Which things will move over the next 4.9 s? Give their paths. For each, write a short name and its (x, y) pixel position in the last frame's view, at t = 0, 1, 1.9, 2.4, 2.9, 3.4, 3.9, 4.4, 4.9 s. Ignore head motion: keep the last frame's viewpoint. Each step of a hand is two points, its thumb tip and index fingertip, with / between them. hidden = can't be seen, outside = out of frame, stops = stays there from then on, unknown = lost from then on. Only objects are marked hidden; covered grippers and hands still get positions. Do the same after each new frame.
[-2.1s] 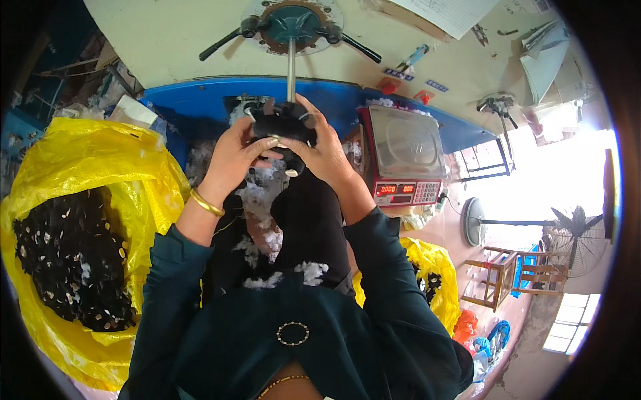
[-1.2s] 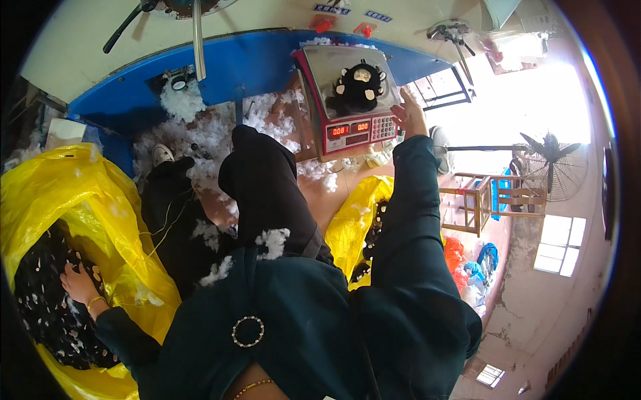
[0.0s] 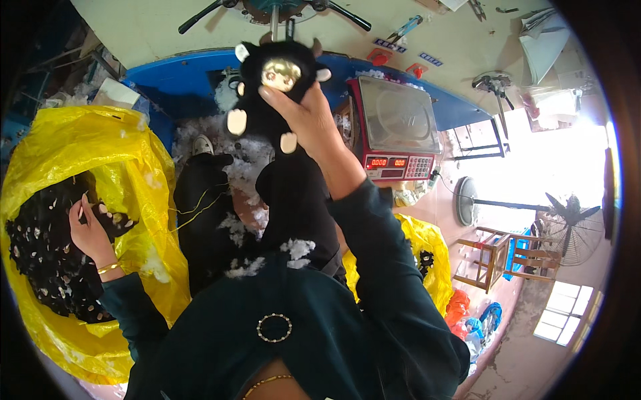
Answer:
black plush toy with gold face: (275, 92) (396, 236) hidden hidden hidden hidden hidden hidden hidden
black plush toy with gold face: (108, 222) (155, 206) (234, 151) (242, 169) (272, 57) (269, 94) (260, 84) (262, 64) (267, 92)
left hand: (84, 201)/(81, 200) (115, 160)/(124, 161) (202, 129)/(222, 116) (212, 127)/(244, 121) (272, 93)/(265, 89) (244, 100)/(255, 99) (280, 112)/(265, 101) (264, 50)/(274, 62) (243, 91)/(257, 83)
right hand: (261, 92)/(267, 74) (376, 225)/(374, 208) (242, 150)/(244, 140) (246, 178)/(259, 167) (264, 32)/(279, 31) (264, 55)/(280, 60) (265, 49)/(281, 56) (260, 33)/(278, 41) (267, 62)/(280, 64)

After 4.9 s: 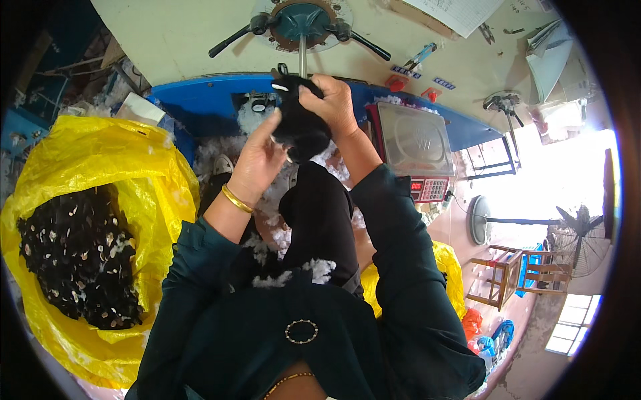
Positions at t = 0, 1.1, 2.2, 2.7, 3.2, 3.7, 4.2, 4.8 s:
black plush toy with gold face: (299, 120) (303, 131) (318, 133) (296, 129) (305, 127) (395, 187) hidden hidden
black plush toy with gold face: hidden hidden hidden hidden hidden hidden (118, 238) (233, 176)
left hand: (278, 119)/(291, 111) (277, 121)/(284, 106) (312, 124)/(307, 115) (291, 125)/(284, 108) (297, 119)/(290, 119) (203, 182)/(198, 173) (117, 238)/(105, 230) (224, 205)/(221, 191)
right hand: (300, 91)/(311, 93) (306, 104)/(324, 111) (320, 132)/(315, 95) (294, 133)/(314, 95) (307, 115)/(318, 90) (395, 202)/(403, 179) (380, 196)/(376, 181) (243, 160)/(243, 162)

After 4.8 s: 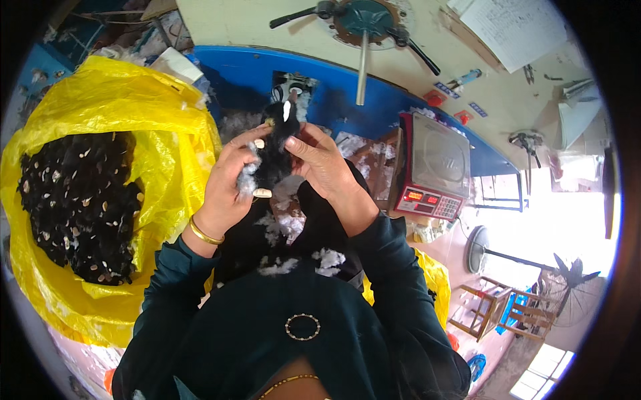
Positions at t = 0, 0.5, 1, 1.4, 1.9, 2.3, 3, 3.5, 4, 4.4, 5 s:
black plush toy with gold face: (273, 148) (286, 156) (338, 90) (345, 86) (335, 74) (328, 102) (340, 105) (334, 114) (330, 122) (347, 134) (359, 124)
left hand: (258, 175)/(259, 160) (300, 141)/(305, 114) (332, 63)/(340, 81) (357, 116)/(342, 96) (332, 74)/(334, 87) (352, 123)/(341, 119) (341, 112)/(345, 111) (352, 121)/(350, 110) (318, 93)/(327, 90) (340, 120)/(337, 100) (371, 116)/(350, 105)
right hand: (287, 135)/(284, 137) (298, 158)/(304, 150) (350, 71)/(368, 84) (353, 58)/(366, 63) (350, 38)/(361, 45) (351, 74)/(364, 83) (356, 86)/(362, 93) (353, 83)/(366, 91) (354, 98)/(374, 107) (368, 108)/(374, 112) (384, 110)/(371, 88)

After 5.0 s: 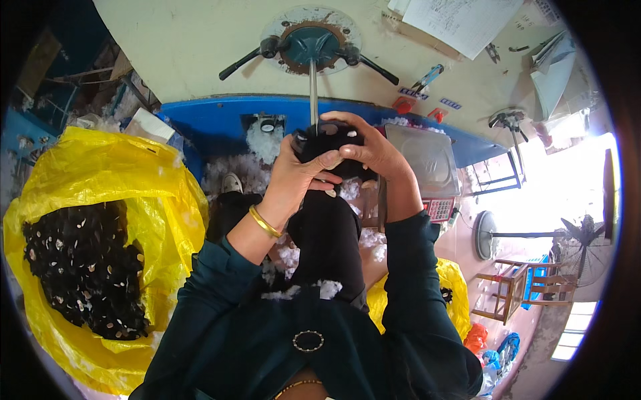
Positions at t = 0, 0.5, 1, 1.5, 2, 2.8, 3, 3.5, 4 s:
black plush toy with gold face: (333, 150) (307, 159) (316, 183) (417, 173) (412, 167) hidden hidden hidden hidden
black plush toy with gold face: hidden hidden hidden hidden hidden (129, 252) (134, 231) (277, 215) (280, 197)
left hand: (332, 149)/(313, 139) (301, 147)/(290, 136) (299, 172)/(295, 155) (260, 195)/(269, 193) (266, 211)/(273, 210) (138, 258)/(127, 252) (139, 246)/(128, 233) (248, 209)/(253, 200) (257, 182)/(283, 177)
right hand: (344, 140)/(329, 118) (306, 153)/(328, 110) (321, 188)/(340, 133) (441, 167)/(440, 175) (413, 160)/(421, 164) (416, 233)/(416, 221) (346, 218)/(336, 206) (279, 197)/(272, 184) (274, 214)/(290, 199)

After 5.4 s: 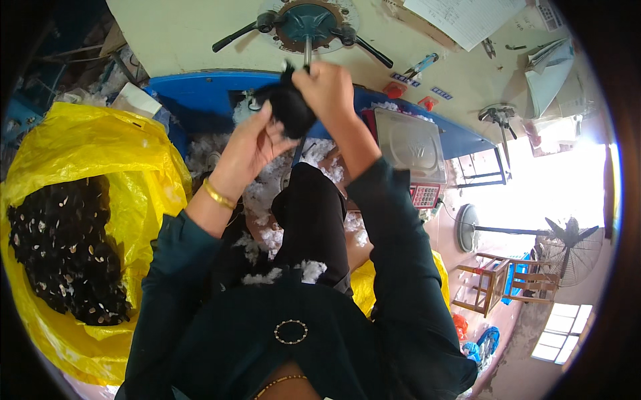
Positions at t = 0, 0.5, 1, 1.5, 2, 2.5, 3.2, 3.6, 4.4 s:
black plush toy with gold face: (288, 104) (287, 119) (287, 111) (299, 100) (296, 101) (292, 91) (316, 140) (337, 119) (296, 134)
left hand: (273, 108)/(282, 117) (303, 140)/(292, 125) (287, 117)/(298, 113) (303, 127)/(292, 124) (290, 125)/(286, 123) (298, 111)/(295, 96) (291, 124)/(298, 118) (325, 112)/(315, 113) (295, 133)/(283, 112)
right hand: (298, 72)/(310, 81) (293, 82)/(311, 92) (295, 82)/(309, 91) (305, 83)/(316, 89) (301, 82)/(315, 89) (298, 70)/(314, 80) (318, 106)/(327, 114) (333, 90)/(325, 97) (288, 132)/(322, 79)

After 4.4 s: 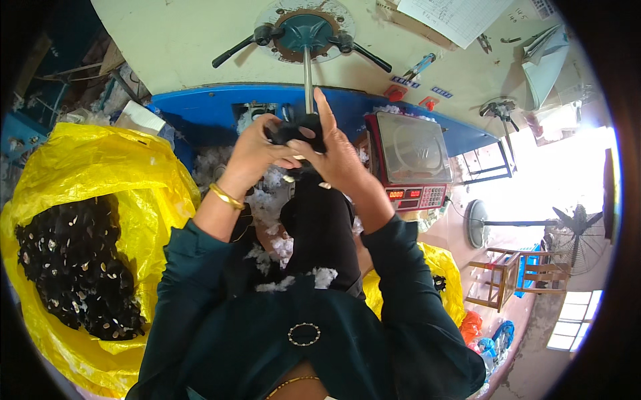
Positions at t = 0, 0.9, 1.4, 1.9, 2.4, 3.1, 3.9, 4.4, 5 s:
black plush toy with gold face: (301, 145) (410, 156) (410, 156) (298, 212) (352, 198) hidden hidden hidden hidden
black plush toy with gold face: hidden hidden hidden hidden hidden (119, 278) (254, 195) (286, 193) (301, 95)
left hand: (299, 144)/(286, 123) (290, 164)/(292, 158) (239, 190)/(245, 188) (276, 185)/(284, 187) (277, 186)/(272, 171) (131, 281)/(120, 279) (229, 198)/(233, 177) (271, 156)/(288, 150) (308, 138)/(291, 118)
right hand: (292, 144)/(323, 88) (405, 149)/(414, 145) (440, 144)/(445, 157) (307, 233)/(290, 177) (355, 202)/(327, 175) (412, 236)/(410, 221) (269, 196)/(274, 190) (286, 204)/(300, 193) (300, 64)/(313, 70)

